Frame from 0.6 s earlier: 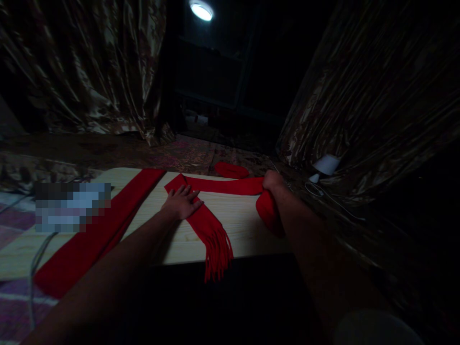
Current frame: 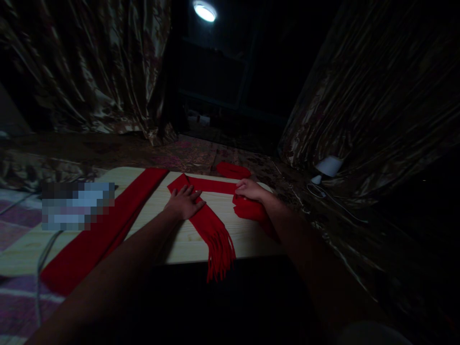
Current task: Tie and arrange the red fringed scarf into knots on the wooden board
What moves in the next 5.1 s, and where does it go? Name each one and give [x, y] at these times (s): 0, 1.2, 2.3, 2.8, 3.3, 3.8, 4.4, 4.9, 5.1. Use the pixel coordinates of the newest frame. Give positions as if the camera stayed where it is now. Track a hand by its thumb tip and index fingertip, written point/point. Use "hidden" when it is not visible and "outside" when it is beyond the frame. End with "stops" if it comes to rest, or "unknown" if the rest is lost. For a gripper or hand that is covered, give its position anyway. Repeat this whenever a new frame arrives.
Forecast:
red fringed scarf: [216, 188] [226, 191] [209, 211] [208, 214] [200, 218] [213, 217] [218, 211] [210, 217] [208, 220]
right hand: [236, 193]/[236, 188] [240, 194]/[236, 200] [233, 199]/[239, 190] [230, 200]/[238, 191] [229, 200]/[238, 191] [234, 201]/[231, 193] [233, 215]/[224, 207] stops

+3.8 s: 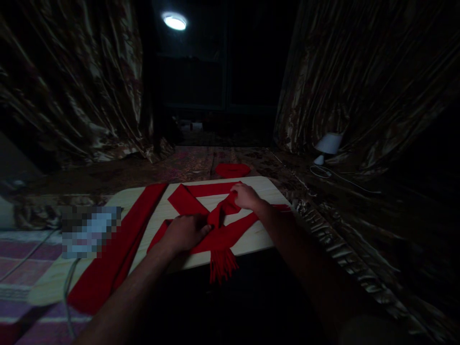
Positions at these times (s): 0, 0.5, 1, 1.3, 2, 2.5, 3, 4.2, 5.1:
left hand: [211, 227]/[204, 225] [219, 219]/[209, 220] [201, 219]/[203, 219] [196, 229]/[200, 227] unknown
right hand: [233, 200]/[229, 192] [234, 213]/[225, 207] [234, 213]/[223, 207] [235, 214]/[223, 206] [234, 213]/[223, 206] [226, 225]/[222, 223] [215, 239]/[220, 235] [228, 226]/[224, 229] [236, 190]/[231, 190]

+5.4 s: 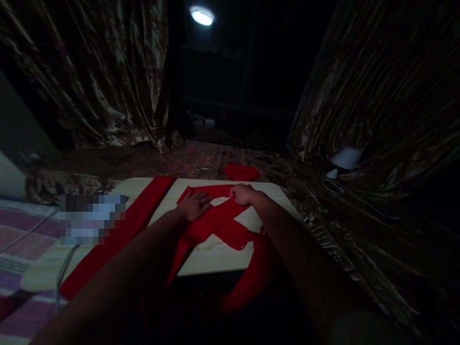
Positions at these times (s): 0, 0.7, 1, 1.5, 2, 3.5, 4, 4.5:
red fringed scarf: [217, 218] [219, 217] [218, 218] [212, 213] [212, 210] [215, 222] stops
left hand: [210, 205]/[213, 197] [210, 204]/[215, 196] [210, 204]/[215, 194] [199, 192]/[199, 186] [197, 182]/[194, 184] unknown
right hand: [237, 201]/[231, 199] [231, 202]/[224, 203] [226, 208]/[221, 205] [222, 212]/[222, 211] [224, 229]/[216, 225] [250, 183]/[249, 185] [250, 185]/[251, 184] [247, 188]/[248, 186]

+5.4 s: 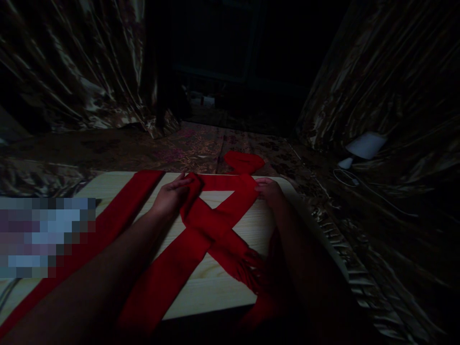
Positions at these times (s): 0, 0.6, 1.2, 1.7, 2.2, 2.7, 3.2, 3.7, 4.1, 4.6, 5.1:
red fringed scarf: [213, 226] [215, 225] [217, 225] [216, 227] [208, 231] [209, 221] [210, 232] [209, 232] [223, 229] [223, 234] [225, 231]
left hand: [188, 189]/[194, 179] [189, 191]/[193, 181] [193, 192]/[193, 183] [203, 202]/[199, 185] [204, 204]/[207, 189] [206, 213]/[209, 198] [208, 218]/[209, 199] [207, 218]/[209, 203] [220, 242]/[227, 221] [216, 250]/[228, 225] [231, 256]/[233, 230]
right hand: [256, 187]/[256, 182] [259, 187]/[257, 183] [254, 182]/[257, 179] [242, 188]/[247, 183] [218, 229]/[213, 223] [202, 256]/[202, 254] [213, 269]/[207, 259] [213, 245]/[225, 216] [216, 248]/[226, 217] [241, 248]/[236, 243] [235, 230]/[239, 227]

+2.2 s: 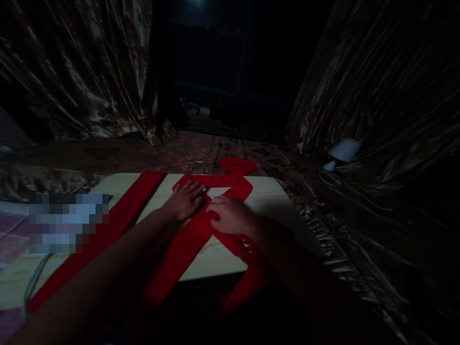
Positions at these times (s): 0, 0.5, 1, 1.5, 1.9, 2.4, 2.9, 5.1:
red fringed scarf: [206, 219] [206, 211] [207, 220] [206, 221] [219, 217] [219, 221] [220, 217] [213, 222]
left hand: [202, 197]/[204, 186] [204, 206]/[206, 194] [206, 210]/[206, 195] [205, 210]/[206, 198] [216, 226]/[222, 211] [213, 233]/[223, 214] [225, 236]/[227, 217] [224, 194]/[222, 199]
right hand: [214, 215]/[210, 211] [202, 236]/[201, 235] [211, 245]/[205, 238] [210, 229]/[220, 207] [212, 232]/[221, 208] [233, 231]/[230, 228] [228, 217]/[232, 214] [226, 287]/[227, 277]

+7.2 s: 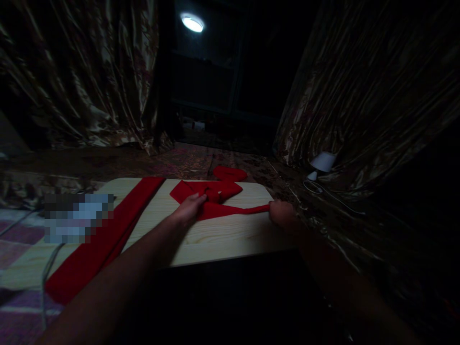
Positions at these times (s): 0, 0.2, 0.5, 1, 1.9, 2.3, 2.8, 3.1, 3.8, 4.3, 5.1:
red fringed scarf: [214, 206] [223, 212] [225, 216] [222, 215] [219, 215] [220, 209] stops
left hand: [209, 196]/[213, 195] [218, 221]/[223, 220] [214, 240]/[225, 233] [216, 260]/[245, 241] [229, 262]/[237, 237] [217, 241]/[231, 232] [224, 235]/[232, 230] [234, 243]/[241, 233] [230, 246]/[236, 244] [228, 251]/[236, 250] [224, 258]/[232, 258]

